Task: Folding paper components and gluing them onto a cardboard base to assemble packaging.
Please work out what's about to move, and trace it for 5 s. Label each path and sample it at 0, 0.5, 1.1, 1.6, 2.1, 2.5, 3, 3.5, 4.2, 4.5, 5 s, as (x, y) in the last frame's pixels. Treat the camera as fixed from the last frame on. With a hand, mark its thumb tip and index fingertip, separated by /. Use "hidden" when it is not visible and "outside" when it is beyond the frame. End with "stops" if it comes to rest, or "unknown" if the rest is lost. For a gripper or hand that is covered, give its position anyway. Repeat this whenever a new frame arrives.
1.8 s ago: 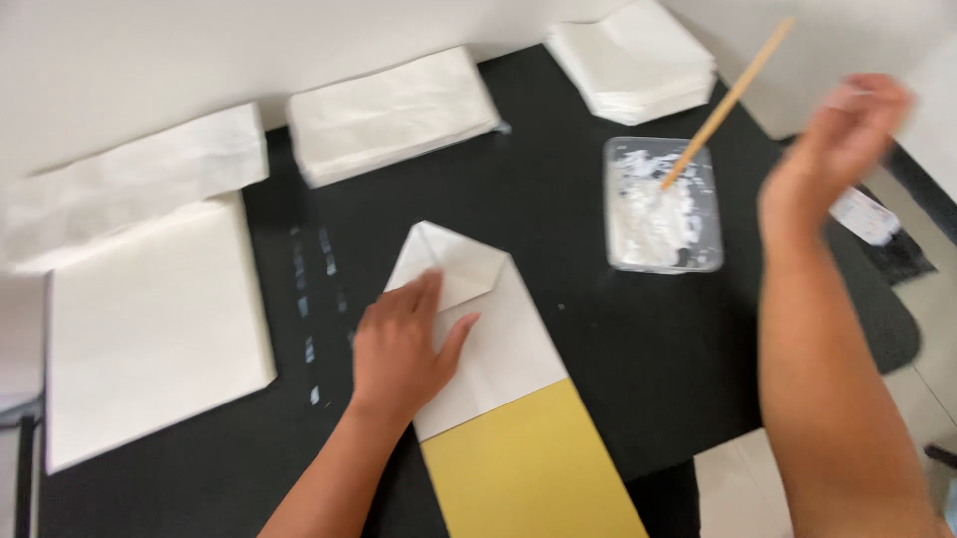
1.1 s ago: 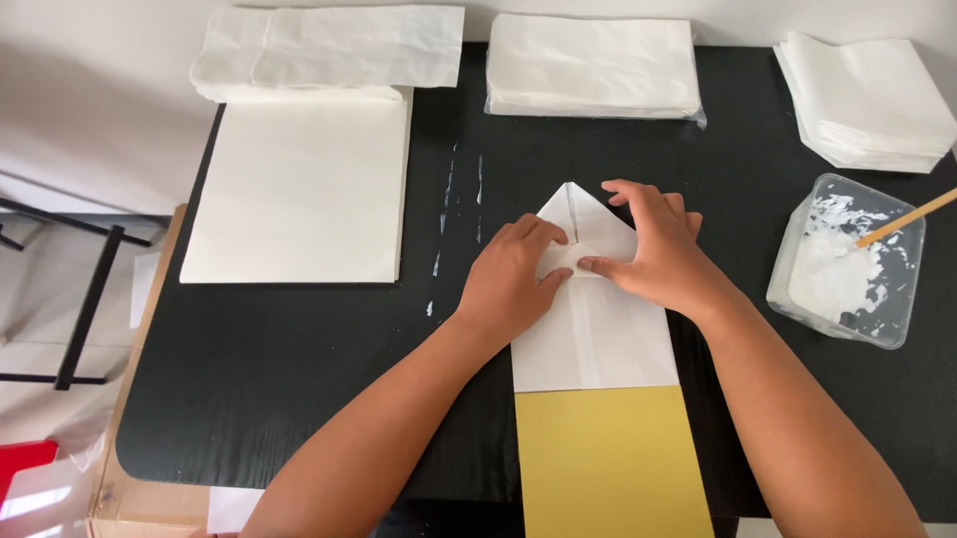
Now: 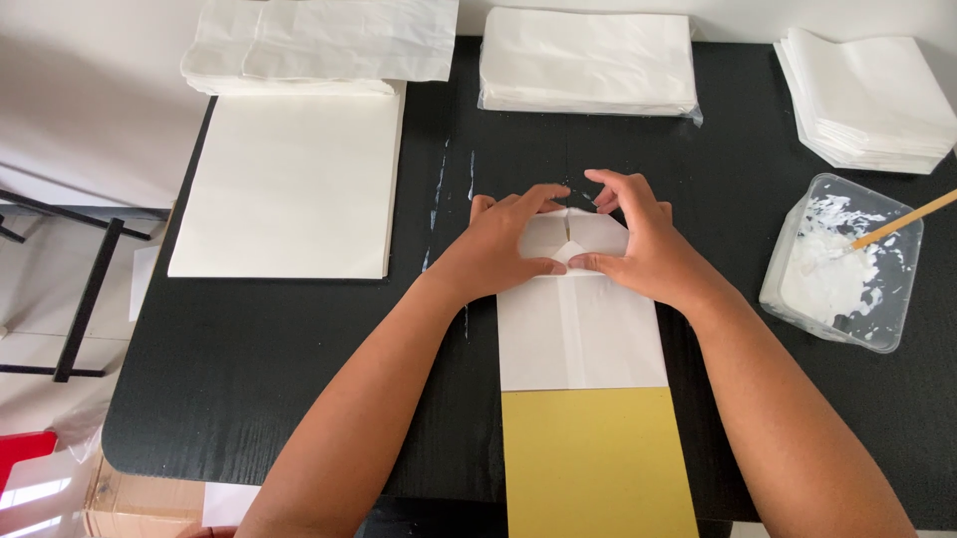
left hand: (565, 275)/(565, 196) (565, 274)/(572, 231) (562, 268)/(570, 251) (556, 269)/(569, 257) (560, 268)/(566, 255) (560, 267)/(560, 254) (556, 272)/(556, 250) (551, 272)/(544, 238) (545, 269)/(533, 235) (563, 270)/(565, 238) (559, 273)/(569, 242)
right hand: (578, 266)/(590, 179) (581, 263)/(583, 196) (579, 263)/(585, 212) (592, 271)/(590, 252) (597, 272)/(599, 245) (600, 266)/(619, 223) (585, 270)/(572, 254) (587, 269)/(578, 260) (585, 270)/(574, 260) (592, 261)/(583, 252) (596, 260)/(586, 250)

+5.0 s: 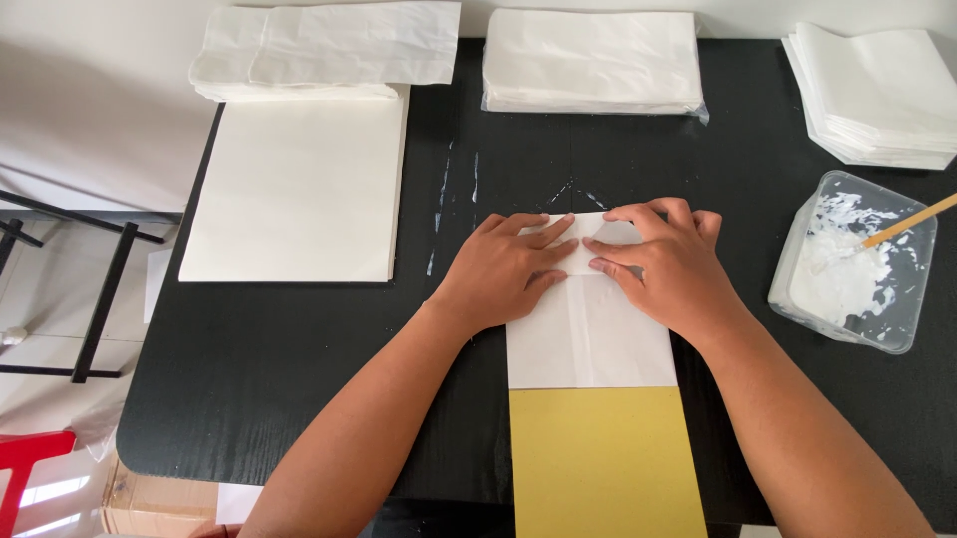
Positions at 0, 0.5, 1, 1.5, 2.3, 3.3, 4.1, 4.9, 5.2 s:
white paper bag: (586, 302) (585, 305) (588, 306) (582, 305) (583, 305) (585, 307) (579, 283) stops
yellow cardboard template: (595, 408) (592, 410) (595, 411) (589, 411) (590, 410) (592, 414) (584, 383) stops
left hand: (564, 276)/(574, 245) (566, 277)/(576, 249) (562, 278)/(575, 254) (559, 278)/(573, 254) (565, 281)/(576, 258) (565, 277)/(547, 205) (550, 255)/(569, 239) (558, 259)/(573, 242) (568, 264)/(569, 227)
right hand: (602, 262)/(592, 253) (600, 266)/(594, 260) (600, 268)/(594, 256) (606, 258)/(605, 250) (604, 268)/(597, 247) (603, 269)/(597, 252) (619, 261)/(614, 229) (589, 277)/(580, 235) (594, 277)/(586, 227)

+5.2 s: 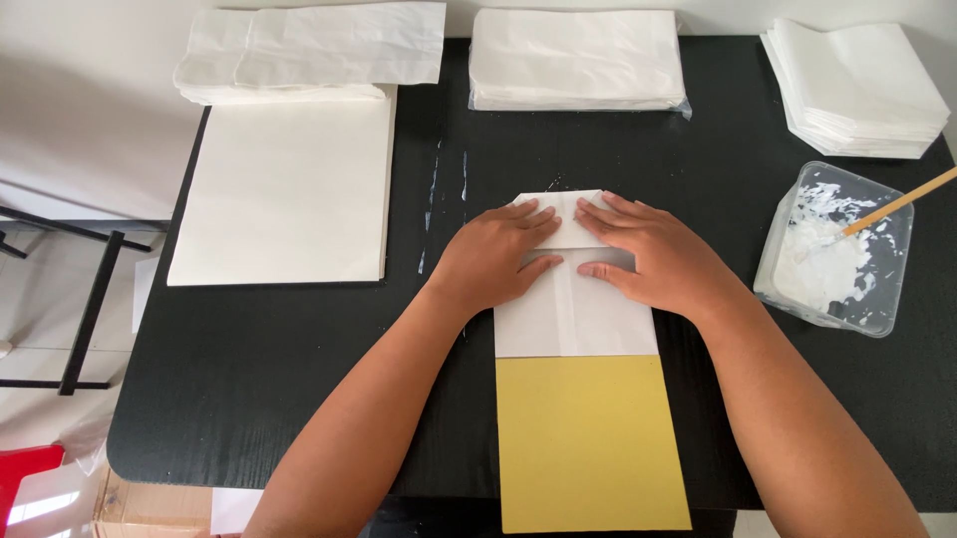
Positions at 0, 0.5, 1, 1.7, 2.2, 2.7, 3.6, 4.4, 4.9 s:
white paper bag: (571, 278) (568, 277) (566, 281) (576, 298) (586, 320) (593, 364) (603, 311) (609, 312) (768, 100)
yellow cardboard template: (579, 377) (580, 373) (576, 381) (590, 404) (609, 427) (616, 477) (611, 436) (621, 435) (574, 131)
left hand: (556, 258)/(557, 221) (548, 253)/(554, 222) (548, 223)/(557, 203) (536, 223)/(526, 202) (537, 251)/(527, 222) (545, 287)/(534, 260) (535, 231)/(538, 239) (541, 218)/(525, 187) (529, 285)/(540, 213)
right hand: (582, 270)/(573, 221) (581, 264)/(573, 213) (577, 226)/(569, 216) (574, 242)/(585, 202) (574, 260)/(582, 219) (588, 299)/(590, 250) (620, 224)/(613, 220) (619, 223)/(613, 227) (854, 139)/(830, 99)

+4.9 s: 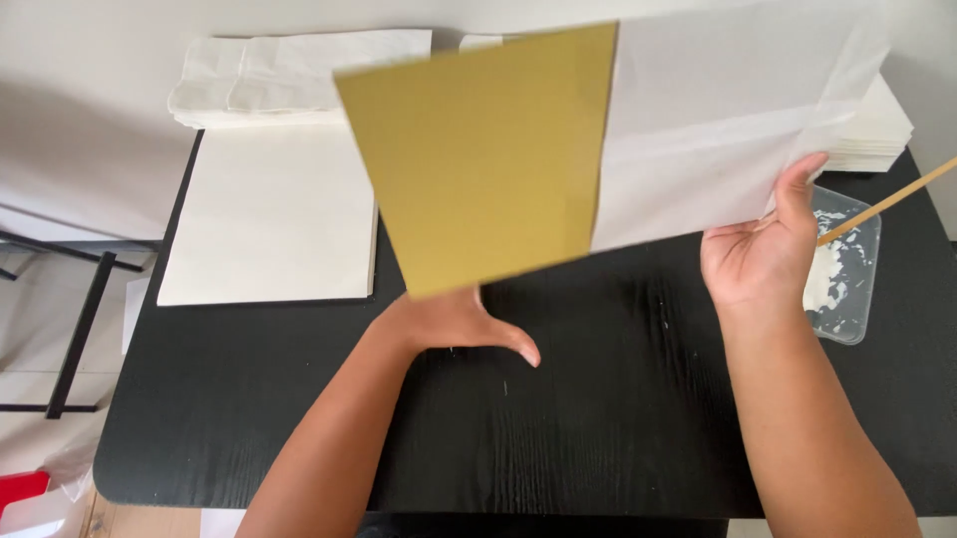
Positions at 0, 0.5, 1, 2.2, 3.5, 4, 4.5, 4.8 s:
white paper bag: (733, 120) (689, 130) (712, 156) (644, 135) (696, 117) (893, 107) (852, 108) (799, 119)
yellow cardboard template: (553, 149) (500, 127) (528, 143) (480, 125) (450, 100) (425, 87) (476, 166) (556, 235)
left hand: (512, 298)/(522, 228) (459, 209)/(475, 180) (485, 222)/(501, 197) (431, 197)/(443, 166) (382, 178)/(411, 158) (323, 154)/(343, 135) (481, 210)/(467, 189) (643, 412)/(636, 383)
right hand: (811, 155)/(790, 118) (657, 190)/(846, 112) (709, 171)/(899, 99) (761, 159)/(757, 167) (791, 152)/(805, 163) outside (954, 142)/outside (901, 142)/(930, 128)

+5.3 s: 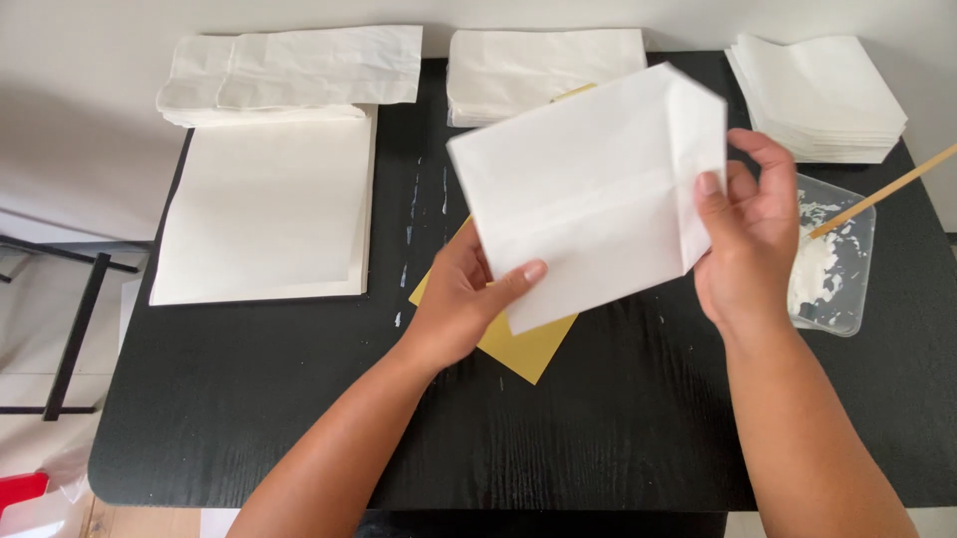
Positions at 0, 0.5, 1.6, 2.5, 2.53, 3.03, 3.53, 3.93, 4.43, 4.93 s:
white paper bag: (595, 194) (574, 204) outside (846, 80) stops
yellow cardboard template: (523, 344) (523, 344) (523, 344) (523, 344) (523, 344) (523, 344) (555, 242) (579, 265) (589, 304) (565, 297)
left hand: (534, 265)/(525, 211) (455, 206)/(436, 177) (514, 264)/(524, 235) (548, 287)/(555, 257) (548, 288)/(556, 257) (504, 249)/(487, 204) (489, 261)/(482, 212) (503, 271)/(488, 217) (518, 271)/(481, 233) (459, 246)/(431, 202)
right hand: (708, 177)/(737, 140) (693, 216)/(693, 212) (939, 46)/outside (850, 97)/outside (845, 94)/outside (893, 32)/outside outside (634, 237)/(684, 189) (603, 256)/(639, 213) (590, 289)/(614, 227)

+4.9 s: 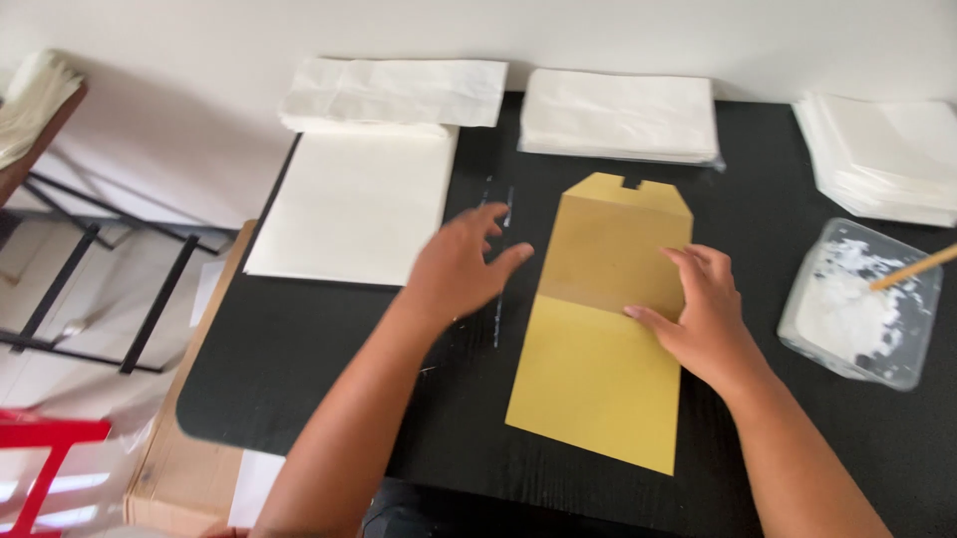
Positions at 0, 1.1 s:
yellow cardboard template: (610, 314) (594, 224)
left hand: (519, 251)/(498, 211) (395, 179)/(381, 177)
right hand: (635, 308)/(665, 253) (407, 143)/(396, 108)

